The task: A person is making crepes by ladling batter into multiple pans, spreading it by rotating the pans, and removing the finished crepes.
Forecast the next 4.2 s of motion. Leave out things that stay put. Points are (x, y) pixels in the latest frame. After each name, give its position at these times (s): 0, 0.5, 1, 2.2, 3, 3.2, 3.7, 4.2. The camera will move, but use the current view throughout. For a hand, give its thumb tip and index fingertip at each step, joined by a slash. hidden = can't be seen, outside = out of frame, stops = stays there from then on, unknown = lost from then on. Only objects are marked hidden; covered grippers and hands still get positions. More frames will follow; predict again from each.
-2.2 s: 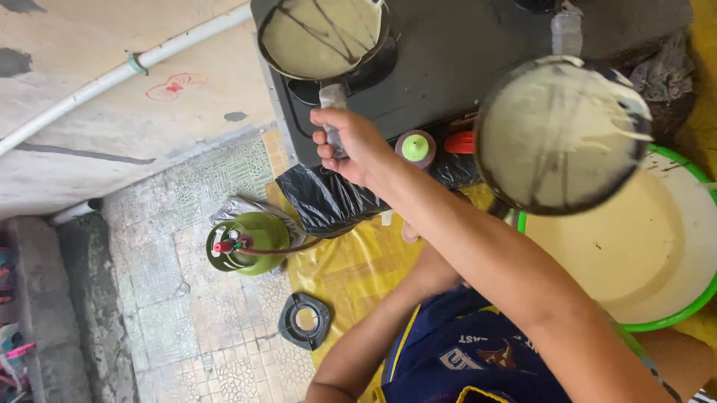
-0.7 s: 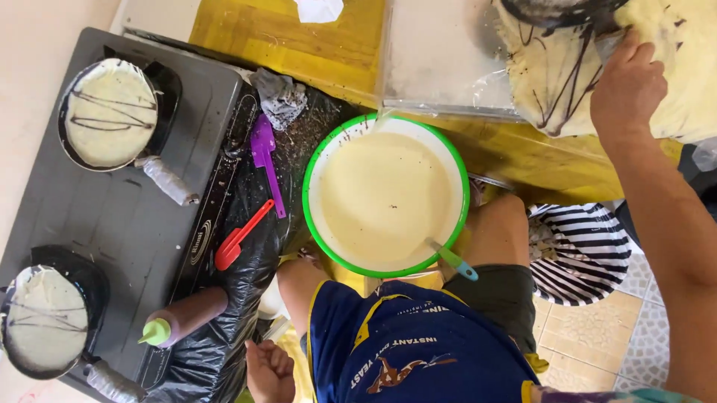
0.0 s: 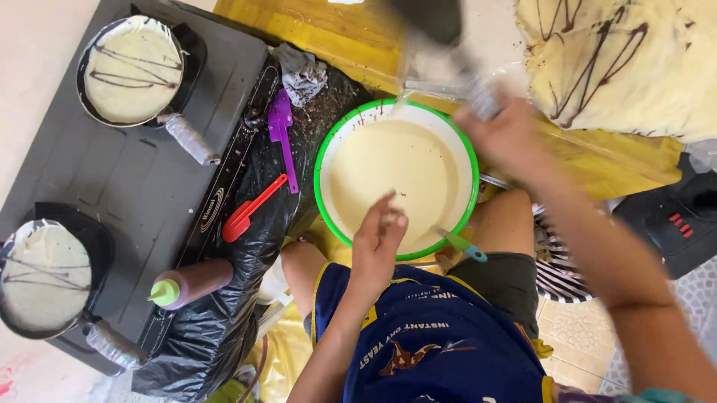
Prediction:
black frying pan with wrapped handle: (426, 16) (224, 151) (262, 163) (589, 240) (583, 203) (451, 155) outside (294, 235)
chocolate squeeze bottle with green cap: (193, 283) (193, 283) (193, 283) (193, 283) (193, 283) (193, 283) (192, 284) (368, 225)
left hand: (401, 220)/(391, 199) (347, 262)/(314, 238) (337, 271)/(329, 275) (534, 295)/(502, 280) (518, 289)/(497, 289) (431, 291)/(419, 288) outside (317, 322)/(310, 340)
right hand: (464, 116)/(479, 112) (500, 78)/(522, 66) (554, 16)/(533, 43) (620, 272)/(633, 262) (613, 264)/(608, 268) (555, 231)/(554, 206) (207, 313)/(194, 249) (346, 257)/(354, 205)

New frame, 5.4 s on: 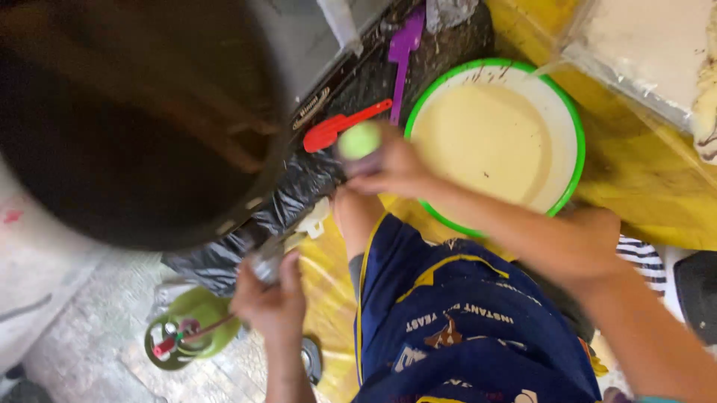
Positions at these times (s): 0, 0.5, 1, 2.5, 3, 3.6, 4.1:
black frying pan with wrapped handle: (134, 112) (330, 94) (456, 142) (465, 104) (511, 157) (543, 152) (482, 144)
chocolate squeeze bottle with green cap: (363, 151) (319, 158) (279, 164) stops
ladle with green handle: (537, 237) (537, 237) (544, 189) (558, 150) (568, 156) (602, 163) (601, 171)
left hand: (296, 251)/(275, 258) (360, 252)/(339, 256) (414, 224)/(389, 232) (451, 213)/(445, 219) (475, 198)/(456, 220) (481, 238)/(461, 245) (434, 221)/(410, 223)
right hand: (355, 186)/(362, 142) (398, 199)/(397, 173) (586, 215)/(585, 217) (652, 223)/(644, 187) (627, 222)/(635, 183) (683, 237)/(687, 199) (645, 231)/(648, 210)

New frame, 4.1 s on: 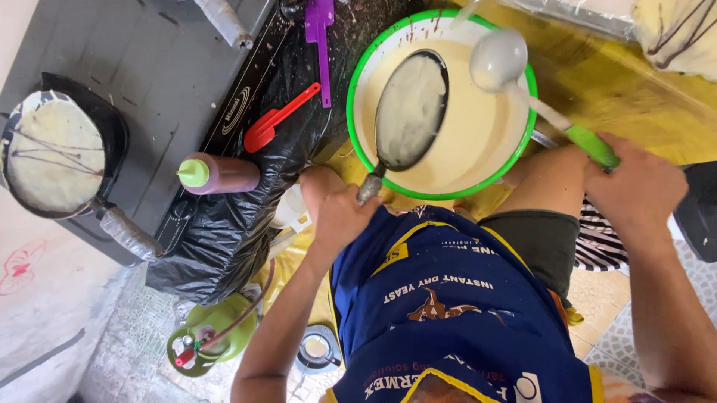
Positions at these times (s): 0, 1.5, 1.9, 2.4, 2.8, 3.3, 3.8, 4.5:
black frying pan with wrapped handle: (411, 110) (424, 96) (442, 111) (388, 116) (338, 69) outside outside outside
ladle with green handle: (543, 109) (510, 147) (485, 169) (497, 189) stops
left hand: (381, 198)/(360, 205) (370, 187)/(343, 193) (371, 191)/(346, 202) (394, 198)/(392, 217) (361, 171)/(362, 197) outside/(227, 23) outside/(218, 7) (359, 152)/(360, 175)
right hand: (593, 162)/(597, 139) (555, 187)/(549, 165) (505, 179)/(512, 195) (453, 156)/(464, 143) outside/(195, 11) outside (683, 120)/(670, 106) outside

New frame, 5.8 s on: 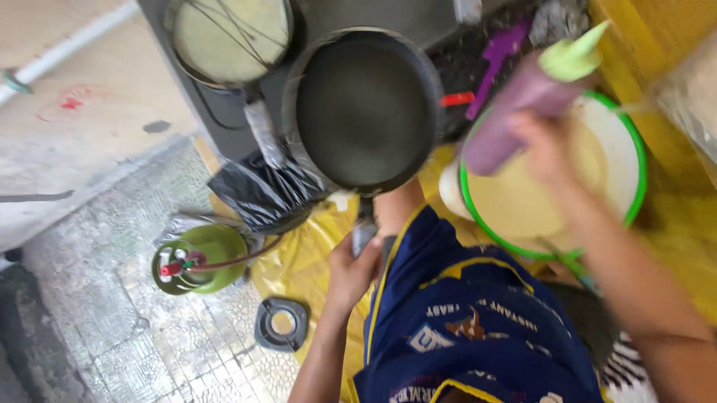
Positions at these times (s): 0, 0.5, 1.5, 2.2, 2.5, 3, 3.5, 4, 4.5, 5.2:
black frying pan with wrapped handle: (362, 112) (584, 206) (258, 76) (516, 150) (540, 154) (546, 151) (538, 120) (565, 107) (596, 175) (621, 178)
chocolate squeeze bottle with green cap: (527, 106) (653, 213) (406, 127) (361, 121) stops
ladle with green handle: (569, 264) (569, 264) hidden (565, 254) (613, 231) (623, 222) (655, 163) (657, 177) (641, 192) outside
left hand: (380, 237)/(374, 256) (515, 266)/(492, 279) (331, 240)/(335, 259) (461, 229)/(439, 244) (478, 213)/(454, 228) (488, 194)/(462, 212) (486, 173)/(471, 202) (514, 208)/(508, 225) (544, 200)/(515, 221) (534, 252)/(521, 266)
right hand: (510, 120)/(512, 108) (625, 252)/(674, 231) (394, 154)/(412, 111) (577, 256)/(590, 285) (652, 262)/(649, 259) (690, 285)/(690, 253) (703, 252)/outside outside (685, 274)/(702, 235) outside

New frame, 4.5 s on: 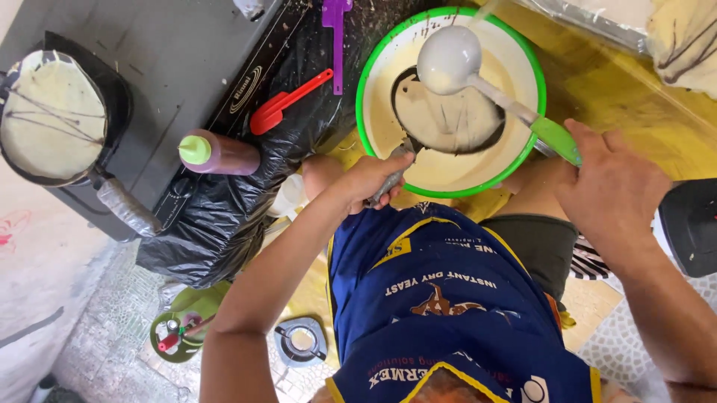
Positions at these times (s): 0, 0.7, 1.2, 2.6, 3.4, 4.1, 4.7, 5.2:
black frying pan with wrapped handle: (52, 119) (52, 119) (52, 119) (52, 119) (52, 119) outside (355, 31) outside
black frying pan with wrapped handle: (448, 110) (480, 98) (509, 86) (444, 103) (443, 98) (307, 45) (72, 112) (62, 118)
ladle with green handle: (506, 103) (566, 67) (519, 90) (502, 173) hidden hidden (514, 192) (514, 192)
crepe with chocolate zigzag: (52, 119) (52, 119) (52, 119) (52, 119) (52, 119) outside (351, 33) outside
left hand: (414, 155)/(400, 185) (437, 203)/(435, 220) (451, 202)/(441, 218) (380, 179)/(348, 190) (372, 180)/(362, 189) (319, 193)/(328, 202) (121, 185)/(150, 192) unknown
right hand: (571, 167)/(573, 121) (635, 165)/(638, 107) (607, 179)/(604, 126) (529, 190)/(531, 203) (441, 212)/(442, 195) (41, 212)/(67, 219) (464, 175)/(421, 150) (686, 132)/(684, 127)

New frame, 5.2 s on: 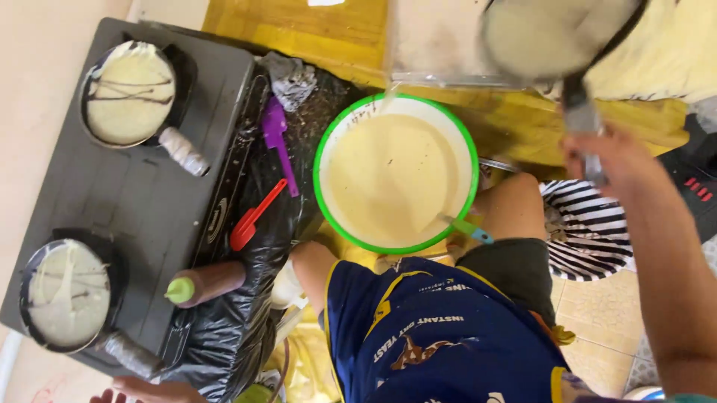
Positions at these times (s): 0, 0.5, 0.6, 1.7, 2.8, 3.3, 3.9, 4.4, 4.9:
black frying pan with wrapped handle: (560, 25) outside outside outside hidden outside outside (179, 294) (359, 217)
chocolate squeeze bottle with green cap: (206, 283) (206, 283) (206, 283) (206, 283) (206, 283) (206, 283) (206, 283) (268, 230) (420, 216)
crepe with chocolate zigzag: (557, 25) (543, 15) (543, 15) hidden outside outside hidden hidden hidden
right hand: (566, 144)/(566, 139) (633, 58)/outside (619, 43)/outside unknown

